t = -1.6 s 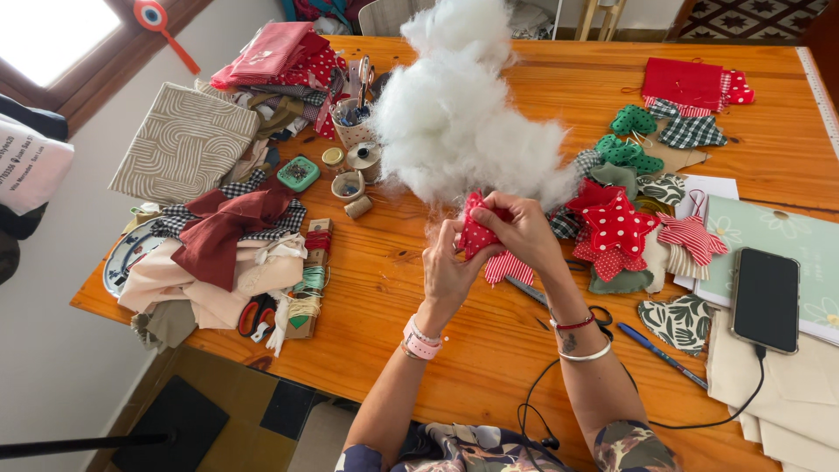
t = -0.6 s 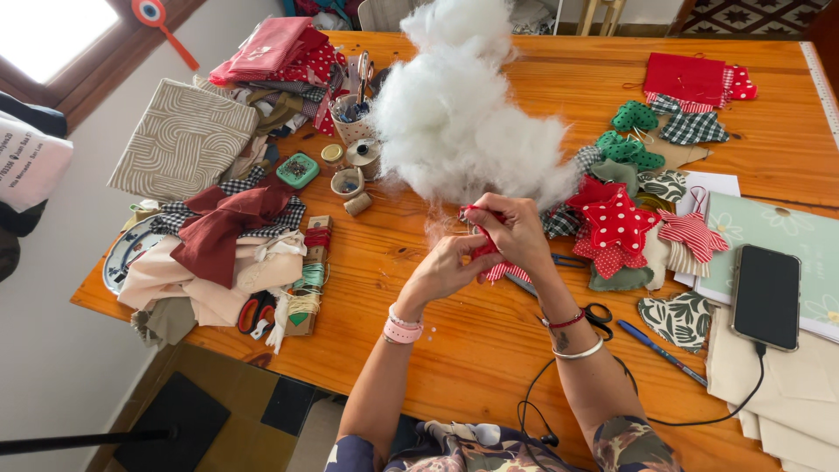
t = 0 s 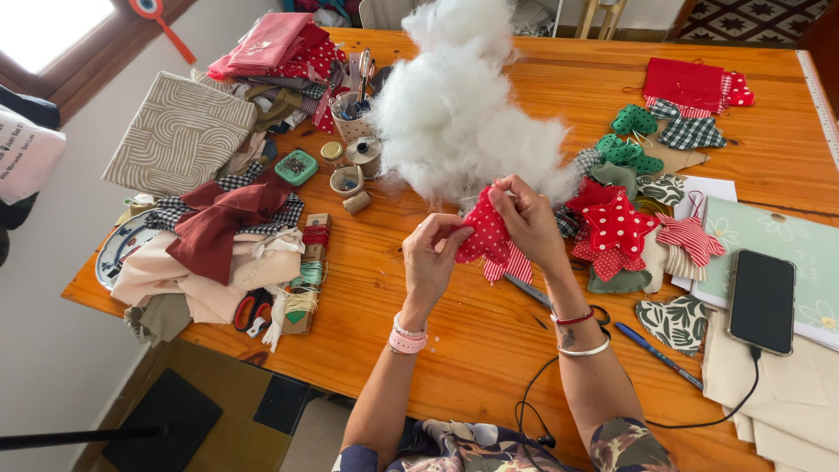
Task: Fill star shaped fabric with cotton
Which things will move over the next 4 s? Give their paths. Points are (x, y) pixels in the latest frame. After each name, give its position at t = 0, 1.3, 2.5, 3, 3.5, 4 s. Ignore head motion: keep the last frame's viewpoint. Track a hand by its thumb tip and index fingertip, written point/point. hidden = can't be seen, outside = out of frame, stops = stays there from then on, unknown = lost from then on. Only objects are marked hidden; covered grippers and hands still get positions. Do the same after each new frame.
red polka-dot fabric star: (486, 229) (501, 225) (520, 223) (484, 246) (479, 248) (491, 246)
small tuft of white cotton: hidden hidden (614, 95) (495, 162) (468, 176) (469, 187)
left hand: (471, 228)/(465, 222) (502, 192)/(506, 176) (525, 197)/(520, 157) (457, 217)/(468, 209) (458, 222)/(459, 209) (473, 228)/(467, 212)
right hand: (495, 193)/(490, 201) (502, 187)/(502, 179) (639, 113)/(659, 87) (497, 212)/(490, 181) (479, 222)/(471, 209) (485, 217)/(480, 217)

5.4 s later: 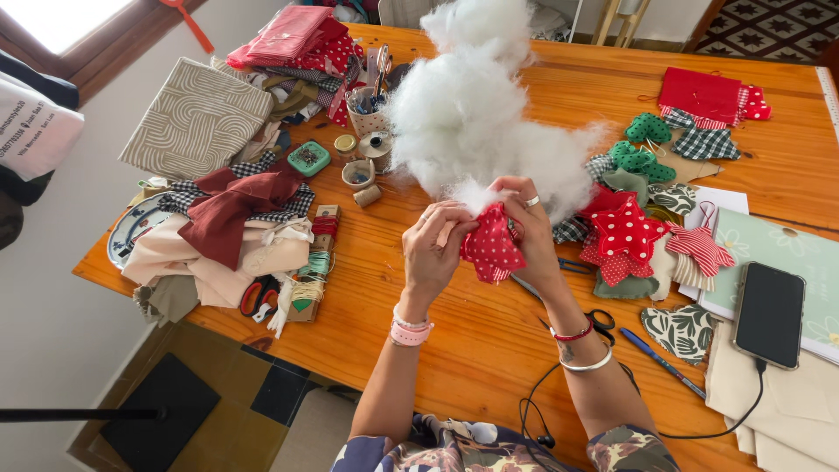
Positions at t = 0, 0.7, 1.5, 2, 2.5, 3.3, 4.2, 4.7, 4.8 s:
red polka-dot fabric star: (493, 243) (492, 243) (500, 228) (509, 238) (510, 238) (514, 241) (496, 208) (495, 214) (493, 222)
small tuft of white cotton: (473, 198) (474, 201) (476, 216) (485, 225) (481, 212) (497, 236) (456, 202) (463, 196) (473, 202)
left hand: (477, 220)/(472, 222) (486, 222)/(475, 215) (480, 218)/(476, 223) (510, 232)/(495, 236) (489, 232)/(440, 207) (513, 247)/(489, 229) (480, 218)/(449, 199) (498, 229)/(473, 213) (494, 232)/(477, 220)
right hand: (486, 218)/(488, 215) (492, 212)/(487, 208) (494, 214)/(492, 203) (498, 201)/(502, 214) (516, 195)/(521, 209) (501, 211)/(504, 219) (489, 230)/(497, 230) (498, 223)/(501, 223) (498, 221)/(499, 219)

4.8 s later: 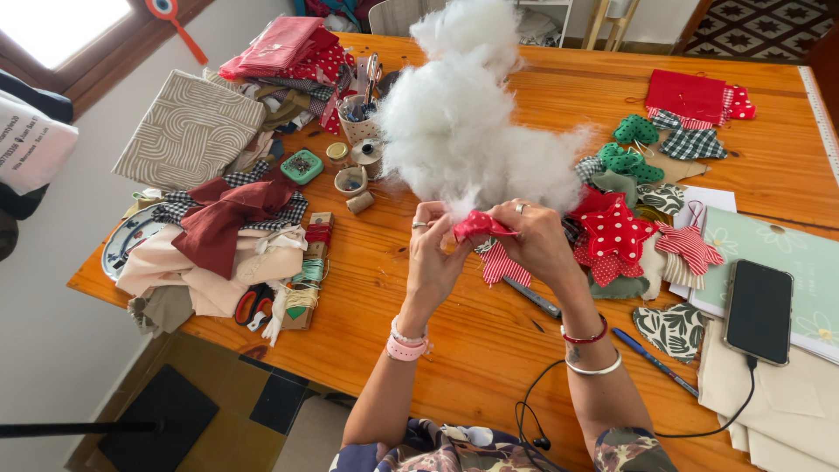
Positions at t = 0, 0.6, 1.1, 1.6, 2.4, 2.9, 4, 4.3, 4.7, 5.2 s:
red polka-dot fabric star: (481, 226) (496, 243) (494, 226) (496, 227) (494, 228) (491, 235) (496, 253) (491, 248) (486, 232) (489, 230)
small tuft of white cotton: (461, 207) (482, 244) (470, 207) (467, 219) (474, 220) (465, 234) hidden hidden hidden hidden
left hand: (483, 236)/(466, 224) (488, 266)/(493, 260) (462, 258)/(475, 222) (490, 241)/(476, 236) (502, 239)/(489, 226) (505, 253)/(478, 235) (486, 242)/(488, 258) (475, 230)/(479, 246) (466, 216)/(466, 223) (468, 218)/(473, 214)
right hand: (487, 225)/(487, 223) (486, 217)/(486, 226) (497, 200)/(496, 211) (488, 206)/(487, 217) (491, 202)/(496, 217) (496, 201)/(487, 204) (481, 209)/(490, 225) (474, 219)/(490, 218) (471, 255)/(482, 216) (472, 256)/(479, 209)

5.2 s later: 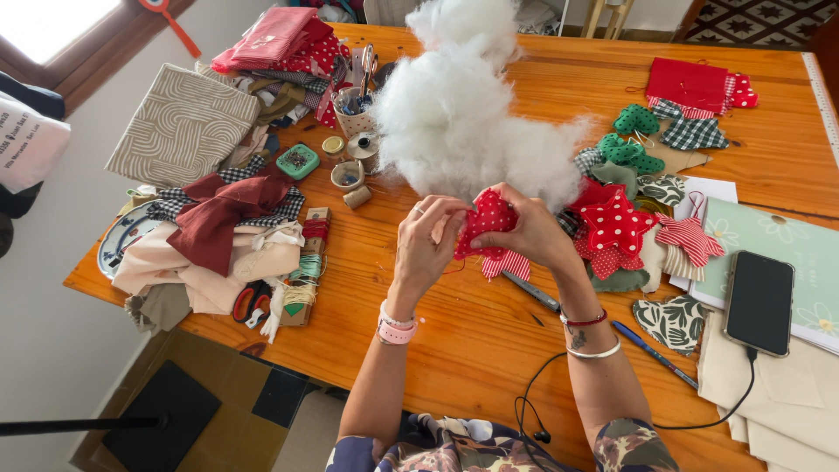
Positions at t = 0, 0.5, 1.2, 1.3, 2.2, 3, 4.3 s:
red polka-dot fabric star: (486, 224) (487, 223) (487, 218) (482, 214) (568, 182) (675, 289) (675, 289)
red and white striped fabric star: (505, 261) (505, 261) (505, 261) (505, 261) (505, 261) (497, 228) (470, 217)
left hand: (465, 212)/(470, 208) (463, 209)/(457, 211) (470, 211)/(463, 217) (443, 190)/(449, 198) (492, 232)/(489, 215) (466, 199)/(465, 193) (451, 224)/(428, 194)
right hand: (470, 250)/(477, 202) (475, 243)/(481, 207) (476, 242)/(485, 207) (473, 231)/(483, 207) (552, 185)/(580, 155) (484, 236)/(490, 199) (485, 207)/(488, 191)

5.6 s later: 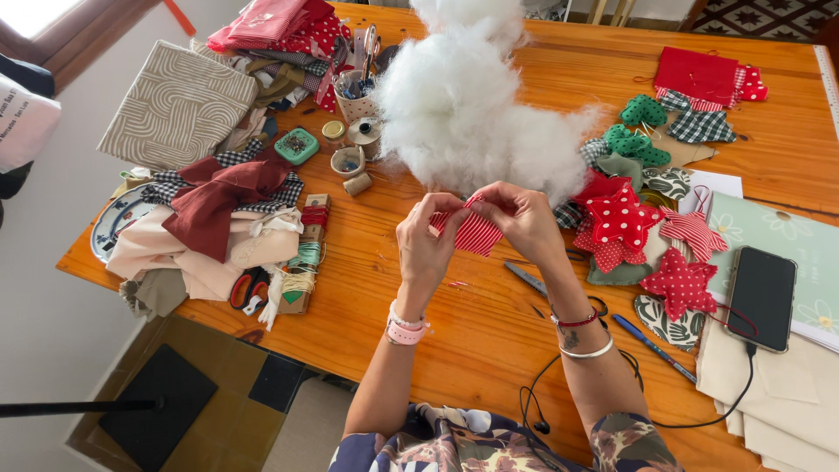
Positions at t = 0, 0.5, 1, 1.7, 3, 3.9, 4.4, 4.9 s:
red and white striped fabric star: (472, 227) (470, 219) (473, 225) (468, 216) (464, 222) (462, 219) (459, 215) (458, 214)
left hand: (469, 210)/(461, 204) (465, 205)/(459, 205) (470, 207)/(464, 205) (458, 202)/(456, 196) (454, 197)/(455, 200) (458, 198)/(458, 201) stops
right hand: (471, 206)/(469, 202) (472, 205)/(464, 201) (472, 195)/(471, 184) (468, 200)/(460, 196) (469, 197)/(457, 188) (474, 202)/(468, 193) (469, 195)/(465, 196) (475, 195)/(475, 192)

